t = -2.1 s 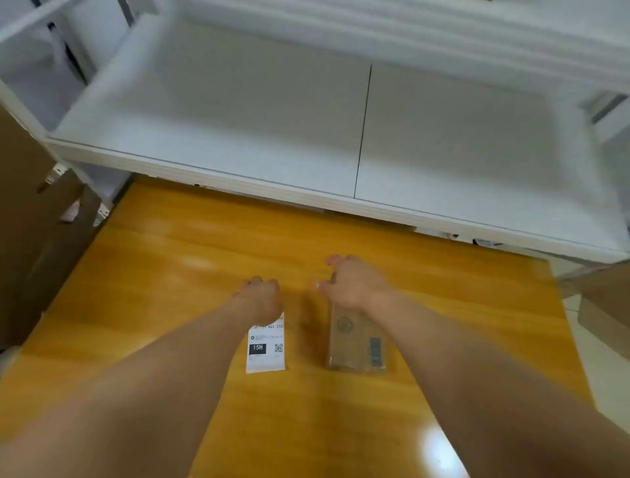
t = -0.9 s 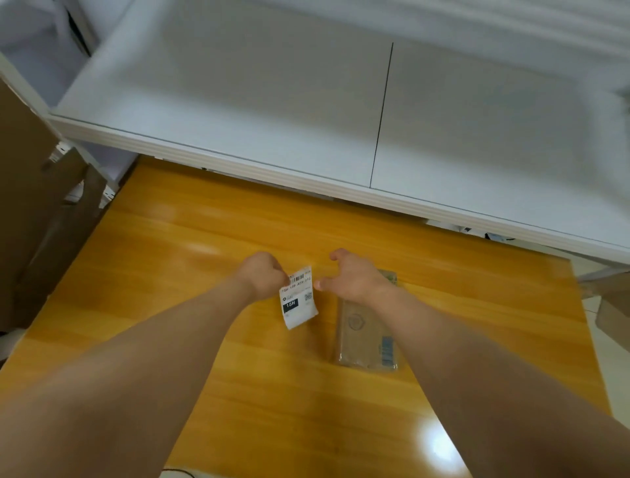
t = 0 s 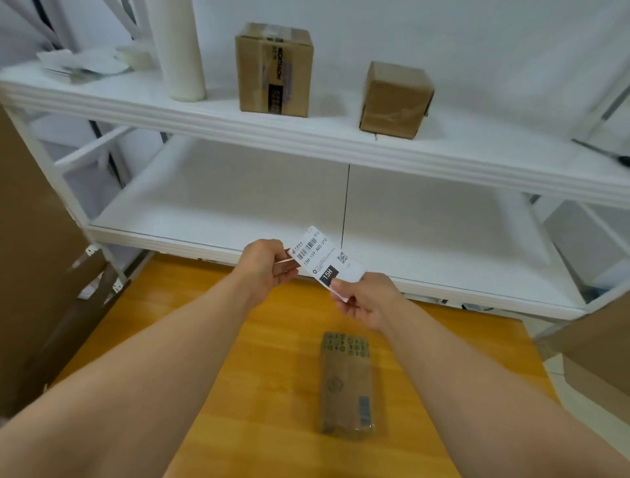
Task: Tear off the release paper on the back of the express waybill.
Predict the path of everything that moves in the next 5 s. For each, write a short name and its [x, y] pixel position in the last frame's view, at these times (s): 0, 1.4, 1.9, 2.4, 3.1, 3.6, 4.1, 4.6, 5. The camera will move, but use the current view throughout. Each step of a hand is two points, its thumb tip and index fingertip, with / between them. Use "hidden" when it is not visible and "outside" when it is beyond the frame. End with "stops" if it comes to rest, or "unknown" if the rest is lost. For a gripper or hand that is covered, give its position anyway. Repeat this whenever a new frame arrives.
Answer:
white printed express waybill: [326, 262] [318, 247] [324, 247] [306, 248] [304, 245] [308, 246] [310, 246] [325, 254] [329, 287]
left hand: [282, 258]/[287, 251] [315, 273]/[319, 273] [330, 290]/[322, 275] [317, 281]/[315, 275] [324, 284]/[311, 274] [319, 278]/[310, 271] [319, 281]/[310, 275] [329, 291]/[322, 283] [329, 288]/[309, 248]
right hand: [331, 289]/[338, 279] [332, 277]/[333, 280] [334, 278]/[335, 285] [347, 270]/[329, 280] [330, 278]/[324, 275] [326, 282]/[320, 279] [337, 272]/[338, 259] [330, 283]/[328, 286] [336, 281]/[330, 286]

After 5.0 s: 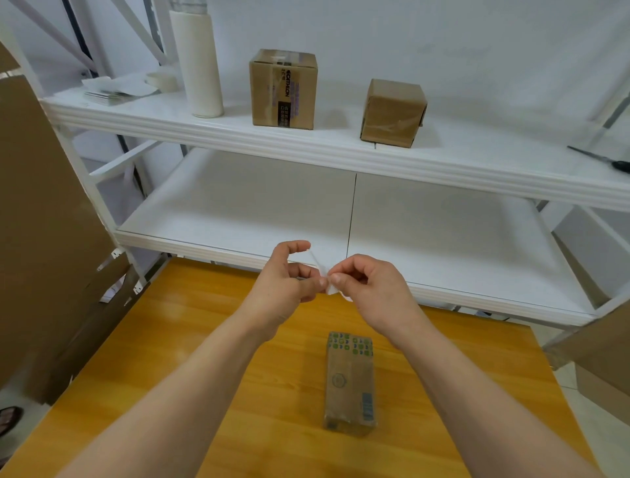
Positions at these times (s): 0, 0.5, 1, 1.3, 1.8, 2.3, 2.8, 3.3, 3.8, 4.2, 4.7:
white printed express waybill: [328, 276] [329, 267] [331, 258] [331, 257] [331, 254] [328, 265] [328, 268] [326, 269] [325, 270] [325, 271] [331, 277]
blank glossy release paper: hidden hidden [323, 268] [321, 267] [318, 267] [318, 267] [315, 271] [311, 273] stops
left hand: [328, 280]/[311, 244] [323, 276]/[306, 246] [322, 274]/[327, 261] [324, 271]/[329, 264] [318, 269]/[321, 265] [319, 276]/[324, 266] [317, 276]/[328, 270] [314, 274]/[324, 272] [313, 273]/[318, 270] [313, 267]/[322, 271] [312, 272]/[321, 275]
right hand: [334, 272]/[329, 277] [336, 270]/[329, 264] [338, 270]/[329, 261] [336, 272]/[326, 264] [332, 273]/[322, 265] [328, 267]/[326, 270] [326, 270]/[324, 270] [327, 275]/[324, 273] [326, 276]/[325, 272] [328, 277]/[327, 272] [336, 280]/[333, 273]

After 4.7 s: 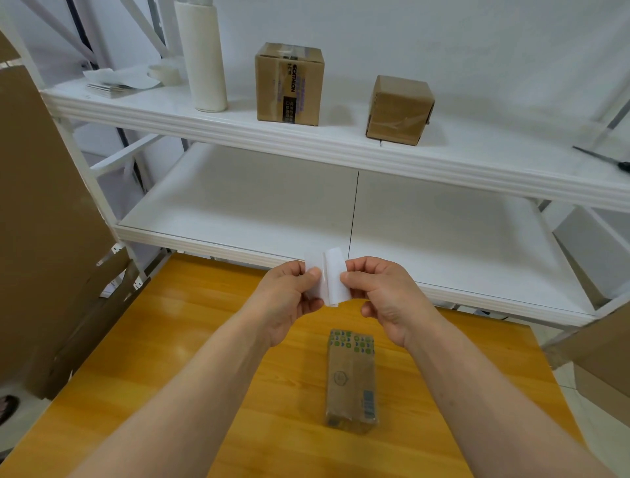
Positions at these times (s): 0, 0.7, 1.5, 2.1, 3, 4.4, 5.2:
white printed express waybill: [337, 275] [337, 282] [334, 290] [331, 291] [334, 289] [335, 282] [332, 281]
blank glossy release paper: [315, 275] [313, 280] [311, 283] [306, 292] [308, 290] [305, 276] [297, 281]
left hand: [317, 270]/[326, 272] [321, 282]/[330, 275] [327, 275]/[325, 274] [310, 284]/[315, 276] [313, 273]/[310, 269] [322, 291]/[308, 265] [312, 288]/[303, 267]
right hand: [342, 278]/[338, 271] [344, 285]/[339, 277] [324, 275]/[334, 283] [331, 278]/[332, 277] [336, 272]/[337, 270] [338, 261]/[333, 269] [336, 261]/[337, 275]

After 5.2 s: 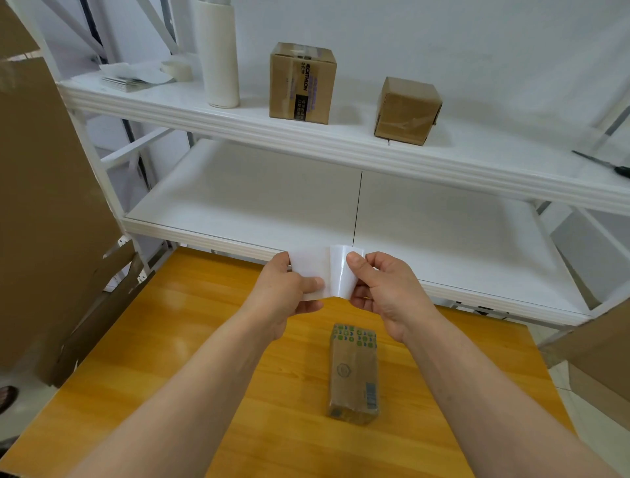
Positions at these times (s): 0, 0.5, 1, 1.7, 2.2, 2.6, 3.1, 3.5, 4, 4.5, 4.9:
white printed express waybill: [343, 272] [342, 273] [342, 274] [346, 279] [343, 282] [343, 283] [340, 283] [338, 283] [346, 282] [365, 286] [363, 291]
blank glossy release paper: [309, 271] [309, 271] [307, 274] [312, 277] [306, 280] [303, 279] [300, 279] [298, 278] [303, 277] [318, 282] [315, 285]
left hand: [324, 279]/[314, 259] [322, 282]/[314, 259] [317, 287]/[311, 262] [314, 275]/[314, 265] [308, 278]/[298, 260] [301, 277]/[296, 261] [311, 283]/[299, 263] [315, 283]/[304, 268] [314, 275]/[303, 263] [327, 279]/[321, 267] [328, 284]/[312, 268]
right hand: [347, 253]/[348, 266] [350, 253]/[350, 264] [349, 255]/[349, 265] [351, 259]/[352, 269] [352, 260]/[352, 267] [353, 261]/[355, 267] [348, 262]/[351, 268] [349, 263]/[352, 268] [357, 261]/[360, 267] [377, 265]/[382, 273] [378, 269]/[381, 277]

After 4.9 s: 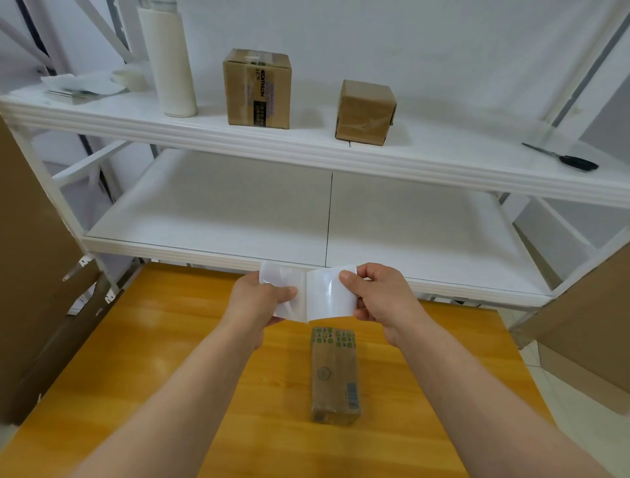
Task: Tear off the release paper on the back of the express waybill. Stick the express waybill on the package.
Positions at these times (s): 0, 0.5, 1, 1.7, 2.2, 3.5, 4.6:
white printed express waybill: [331, 293] [329, 294] [328, 291] [323, 289] [318, 295] [311, 324] [320, 315]
blank glossy release paper: [285, 291] [279, 292] [273, 294] [259, 298] [250, 317] [253, 347] [253, 347]
left hand: [296, 289]/[280, 274] [290, 294]/[274, 279] [280, 295]/[266, 286] [261, 299]/[245, 298] [254, 311]/[244, 320] [245, 368]/[241, 373] [311, 317]/[321, 313]
right hand: [343, 270]/[347, 278] [341, 270]/[346, 278] [343, 270]/[346, 276] [337, 268]/[340, 274] [318, 275]/[321, 282] [309, 307]/[315, 313] [316, 314]/[320, 311]

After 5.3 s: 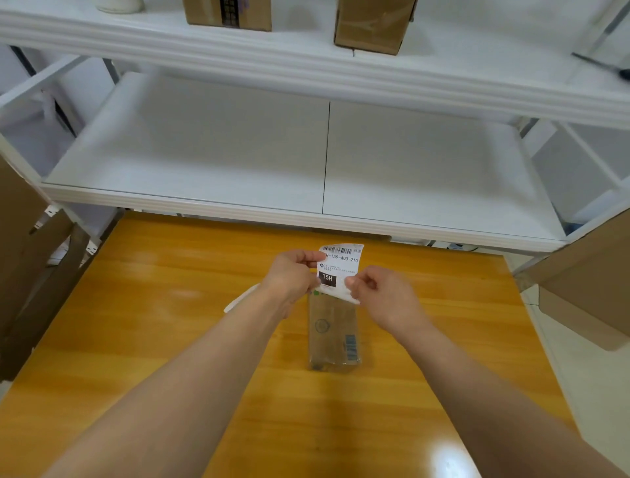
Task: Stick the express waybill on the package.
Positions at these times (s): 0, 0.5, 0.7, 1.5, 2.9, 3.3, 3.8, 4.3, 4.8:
white printed express waybill: [339, 272] [349, 270] [348, 270] [334, 307] [335, 317] stops
left hand: [318, 286]/[324, 261] [330, 286]/[334, 260] [333, 289]/[334, 259] [326, 328]/[320, 300] [321, 334]/[320, 307] stops
right hand: [347, 277]/[351, 286] [364, 287]/[367, 282] [364, 290]/[365, 280] [348, 326]/[346, 306] [351, 334]/[346, 320] stops

